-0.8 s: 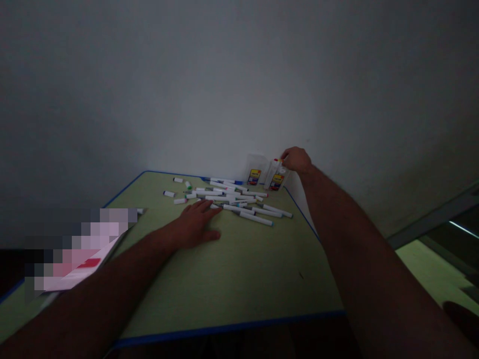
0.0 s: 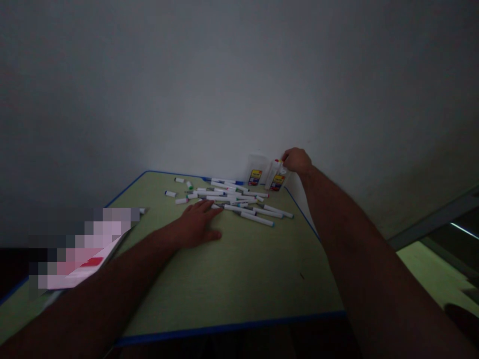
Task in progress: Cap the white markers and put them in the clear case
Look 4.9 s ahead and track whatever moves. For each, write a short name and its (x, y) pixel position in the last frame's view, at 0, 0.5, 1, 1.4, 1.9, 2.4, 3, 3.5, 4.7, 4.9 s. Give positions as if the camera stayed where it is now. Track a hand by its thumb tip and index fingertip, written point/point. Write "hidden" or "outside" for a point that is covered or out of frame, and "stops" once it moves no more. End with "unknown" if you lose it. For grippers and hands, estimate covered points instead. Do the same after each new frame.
left hand: (220, 235)/(221, 209) (220, 235)/(221, 209) (219, 235)/(221, 209) (219, 235)/(220, 209) (219, 235)/(220, 209) (214, 217)/(214, 199) (194, 202)/(195, 191) (200, 205)/(201, 195) (201, 210)/(206, 198) (203, 210)/(206, 197)
right hand: (286, 164)/(282, 161) (287, 165)/(282, 162) (286, 165)/(282, 162) (285, 164)/(282, 161) (287, 162)/(285, 157) (276, 173)/(274, 173) (265, 198)/(263, 198) (261, 205)/(258, 203) (251, 218)/(249, 217) (251, 219)/(248, 217)

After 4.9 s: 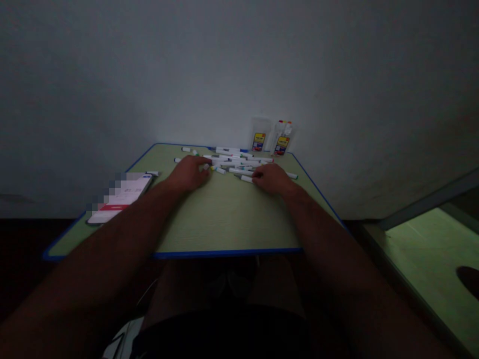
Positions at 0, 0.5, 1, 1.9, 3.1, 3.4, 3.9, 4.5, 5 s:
white marker with light blue end: (254, 181) (254, 181) (255, 178) (254, 177) (254, 176) (254, 176) (256, 175) (258, 174) (257, 171)
left hand: (209, 172)/(212, 161) (215, 176)/(219, 165) (217, 177)/(223, 167) (215, 177)/(220, 172) (215, 172)/(215, 168) (217, 170)/(215, 165) stops
right hand: (255, 179)/(252, 179) (255, 182)/(250, 179) (253, 177)/(250, 174) (249, 179)/(250, 174) (248, 178)/(250, 174) (248, 177)/(250, 174) (249, 171)/(253, 172) (249, 168)/(254, 171) (251, 171)/(252, 169)

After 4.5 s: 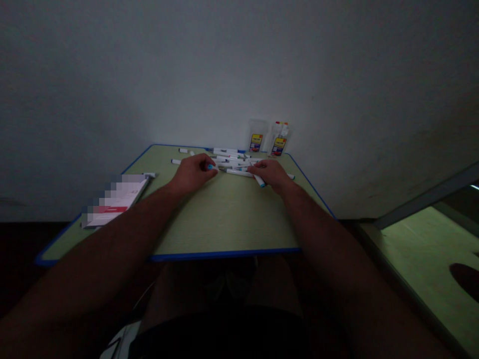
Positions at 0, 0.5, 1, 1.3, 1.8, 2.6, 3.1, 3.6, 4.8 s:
white marker with light blue end: (255, 175) (255, 172) (253, 172) (253, 172) (252, 172) (246, 174) (243, 176) (243, 178) (241, 180)
white marker cap with light blue tip: (212, 168) (212, 167) (213, 167) (212, 168) hidden hidden (218, 170) (222, 173) (220, 175)
left hand: (217, 171)/(213, 168) (217, 172)/(213, 168) (216, 172)/(213, 168) (217, 171)/(213, 168) (219, 168)/(209, 173) (216, 163)/(210, 172) (219, 166)/(212, 174) (224, 169)/(216, 178) (229, 177)/(224, 178)
right hand: (246, 169)/(251, 171) (249, 172)/(250, 170) (247, 173)/(250, 172) (246, 173)/(250, 172) (246, 173)/(250, 172) (244, 178)/(247, 177) (243, 180)/(245, 179) (242, 182)/(244, 181) (244, 186)/(242, 181)

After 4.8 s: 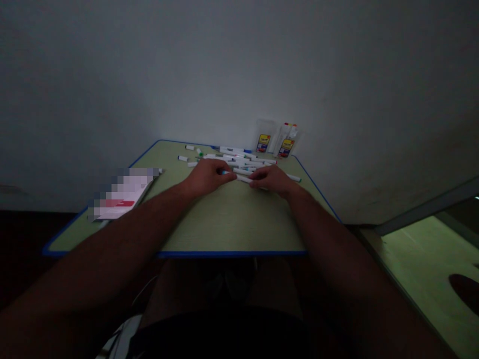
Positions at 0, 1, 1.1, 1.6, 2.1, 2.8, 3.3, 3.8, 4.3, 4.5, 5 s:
white marker with light blue end: (248, 179) (243, 175) (241, 174) (242, 172) (241, 172) (241, 172) (241, 171) (241, 170) (242, 170) (244, 169) (248, 167)
white marker cap with light blue tip: (228, 174) (220, 170) (218, 170) (218, 170) (219, 169) (220, 170) (219, 169) (218, 168) (218, 167) (220, 169) (224, 174)
left hand: (236, 177)/(231, 177) (225, 173)/(223, 173) (224, 172)/(222, 171) (222, 172)/(223, 168) (224, 171)/(221, 169) (225, 171)/(223, 170) (222, 169)/(223, 170) (219, 173)/(221, 167) (220, 173)/(220, 167) (221, 174)/(222, 169) (222, 178)/(225, 174)
right hand: (250, 186)/(248, 181) (248, 171)/(246, 174) (247, 176)/(247, 176) (252, 177)/(252, 176) (254, 178)/(253, 177) (255, 178)/(253, 177) (254, 176)/(253, 172) (256, 174)/(256, 171) (257, 173)/(257, 170) (259, 169)/(259, 167) (262, 164)/(262, 163)

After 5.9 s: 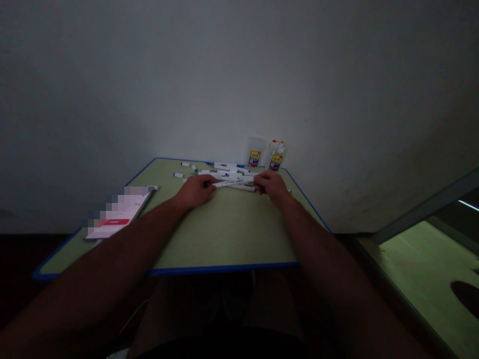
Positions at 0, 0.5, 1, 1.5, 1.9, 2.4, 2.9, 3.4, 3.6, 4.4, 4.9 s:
white marker with light blue end: (237, 182) (240, 180) (238, 181) (238, 181) (238, 181) (238, 180) (238, 180) (239, 181) (239, 180) (251, 176) (260, 170)
white marker cap with light blue tip: (217, 185) (218, 183) (218, 183) (218, 183) (218, 183) (215, 183) (216, 184) (219, 187) (219, 186) (233, 184) (243, 180)
left hand: (215, 187)/(218, 184) (214, 183)/(217, 182) (214, 182)/(217, 182) (214, 183)/(217, 182) (214, 183)/(216, 181) (213, 185)/(216, 180) (215, 186)/(218, 183) (217, 188)/(220, 185) (218, 189)/(220, 185) (225, 202)/(227, 190) (226, 204)/(228, 193)
right hand: (253, 178)/(255, 181) (253, 176)/(255, 184) (253, 175)/(255, 184) (253, 176)/(255, 184) (252, 178)/(255, 183) (252, 180)/(254, 181) (252, 180)/(253, 177) (252, 176)/(254, 176) (253, 176)/(255, 176) (266, 167)/(268, 168) (274, 161)/(276, 162)

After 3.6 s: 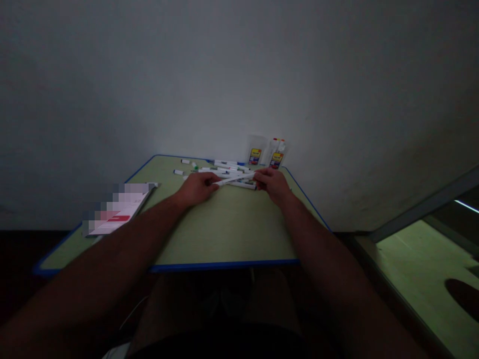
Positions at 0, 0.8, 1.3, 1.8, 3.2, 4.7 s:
white marker with light blue end: (239, 177) (252, 174) (261, 168) (283, 144) (286, 141) (281, 154)
white marker cap with light blue tip: (219, 183) (233, 182) (244, 178) (267, 158) hidden hidden
left hand: (218, 186)/(221, 183) (225, 200)/(227, 188) stops
right hand: (253, 174)/(255, 174) (266, 166)/(268, 166) (275, 160)/(276, 160) (299, 131)/(302, 130) (292, 131)/(292, 129) (286, 145)/(286, 141)

